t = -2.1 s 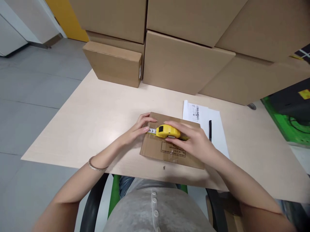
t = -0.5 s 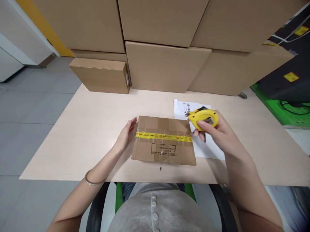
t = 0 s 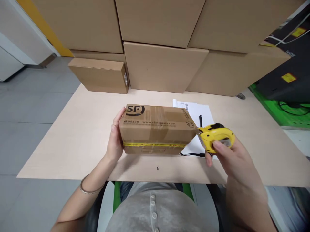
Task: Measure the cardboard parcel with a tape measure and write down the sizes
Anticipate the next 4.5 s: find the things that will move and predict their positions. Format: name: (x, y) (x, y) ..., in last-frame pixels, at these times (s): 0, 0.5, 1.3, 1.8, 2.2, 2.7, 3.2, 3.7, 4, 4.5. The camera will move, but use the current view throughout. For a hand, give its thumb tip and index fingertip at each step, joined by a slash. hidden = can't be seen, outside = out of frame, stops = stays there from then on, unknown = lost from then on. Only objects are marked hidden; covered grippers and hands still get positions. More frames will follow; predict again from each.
SF cardboard parcel with yellow tape: (157, 129) (161, 131) (161, 131) (162, 131) (162, 132) (163, 142) (170, 149) (171, 150) (171, 148) (169, 148)
yellow tape measure: (217, 138) (220, 137) (199, 123) (211, 125) (189, 126) (181, 116) (170, 111) (170, 116) (198, 115) (196, 115)
left hand: (112, 123)/(126, 111) (123, 135)/(132, 117) (129, 129)/(135, 124) (128, 130)/(134, 123) (128, 131)/(134, 123) (144, 168)/(150, 157) (152, 129)/(154, 108) (151, 117)/(155, 115) stops
right hand: (210, 139)/(208, 138) (203, 142)/(208, 128) (197, 131)/(190, 119) (211, 131)/(206, 119) (189, 132)/(180, 115) (175, 126)/(177, 117) (167, 120)/(167, 103) (172, 122)/(162, 112) (197, 120)/(190, 109) (195, 122)/(188, 112)

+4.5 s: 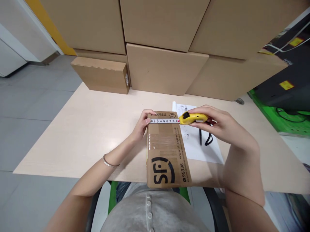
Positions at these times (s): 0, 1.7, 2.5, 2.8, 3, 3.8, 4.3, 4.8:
SF cardboard parcel with yellow tape: (167, 149) hidden (158, 139) stops
yellow tape measure: (194, 118) (178, 139) (168, 147) stops
black pen: (201, 135) (201, 135) (202, 122) (213, 135) (212, 135) (209, 128) (191, 125) (201, 128)
right hand: (193, 124)/(186, 114) (177, 134)/(179, 140) (194, 127)/(194, 135) (188, 131)/(195, 136) (188, 133)/(195, 138) (190, 132)/(198, 138) (192, 130)/(196, 137) (160, 159)/(165, 140)

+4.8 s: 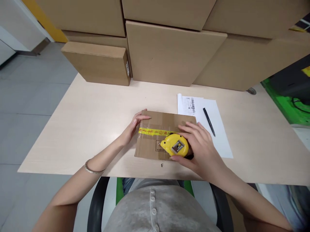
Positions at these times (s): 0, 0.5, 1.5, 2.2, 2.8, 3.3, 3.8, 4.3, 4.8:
SF cardboard parcel with yellow tape: (166, 135) (168, 138) (168, 136) (168, 138) (167, 135) (172, 128) (175, 130) (173, 133) (173, 129)
yellow tape measure: (176, 146) (145, 131) (215, 135) (155, 134) (216, 123) (232, 151) (194, 135) (150, 116) (225, 120)
left hand: (135, 118)/(149, 118) (132, 118)/(145, 119) (140, 129)/(148, 119) (134, 118)/(144, 112) (134, 115)/(147, 120) (145, 125)/(143, 108) (129, 115)/(145, 109) (135, 113)/(142, 113) (138, 118)/(141, 112)
right hand: (169, 157)/(173, 136) (145, 137)/(135, 123) (215, 141)/(213, 127) (156, 141)/(154, 127) (213, 119)/(209, 122) (225, 149)/(222, 147) unknown

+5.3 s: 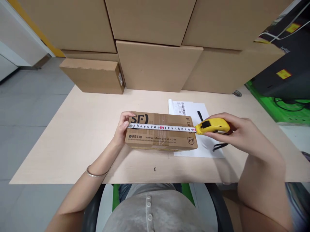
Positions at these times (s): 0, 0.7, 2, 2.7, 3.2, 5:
SF cardboard parcel with yellow tape: (161, 131) (160, 133) (167, 146) (167, 147) (168, 147) hidden
yellow tape measure: (213, 126) (167, 126) (162, 112) (199, 118) (198, 115) (171, 139)
left hand: (127, 122)/(131, 118) (126, 124)/(133, 118) (141, 108)/(154, 110) (153, 117)/(156, 113) (153, 115)/(156, 114) unknown
right hand: (204, 133)/(206, 125) (165, 135)/(165, 124) (157, 121)/(157, 109) (193, 125)/(193, 116) (189, 124)/(190, 116) (171, 130)/(173, 133)

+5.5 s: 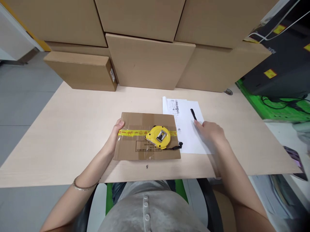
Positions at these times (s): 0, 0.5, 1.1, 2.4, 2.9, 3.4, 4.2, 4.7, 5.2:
yellow tape measure: (159, 137) (159, 137) (159, 137) (159, 137) (159, 137) (159, 137) (149, 143) (143, 134) (194, 135)
black pen: (195, 117) (197, 120) (200, 130) (203, 133) (201, 134) (187, 122) (177, 123) stops
right hand: (197, 121)/(201, 129) (197, 123)/(199, 130) (180, 130)/(186, 134) (180, 132)/(188, 137) (179, 133)/(186, 138) (180, 129)/(192, 138) (142, 151)/(143, 133) (140, 139)/(136, 127) (194, 142)/(194, 130)

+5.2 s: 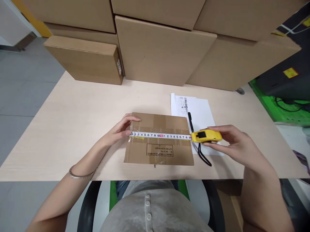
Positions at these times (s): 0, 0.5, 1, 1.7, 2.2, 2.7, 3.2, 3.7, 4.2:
SF cardboard parcel with yellow tape: (159, 139) (160, 140) (161, 142) (166, 137) (168, 142) (165, 145) (167, 138) (167, 138) (165, 134)
yellow tape measure: (207, 136) (209, 138) (148, 138) (236, 148) (216, 149) (140, 127) (226, 135) (232, 136) (157, 148)
left hand: (131, 132)/(138, 121) (130, 132)/(139, 121) (125, 129)/(138, 121) (108, 117)/(132, 106) (111, 140)/(129, 114) (124, 128)/(133, 125) (128, 134)/(134, 125) (127, 134)/(133, 125) (135, 169)/(136, 144)
right hand: (207, 144)/(208, 132) (197, 144)/(196, 136) (144, 146)/(146, 137) (220, 145)/(218, 146) (198, 154)/(207, 130) (134, 141)/(125, 128) (213, 140)/(218, 126) (218, 142)/(219, 125) (153, 162)/(152, 145)

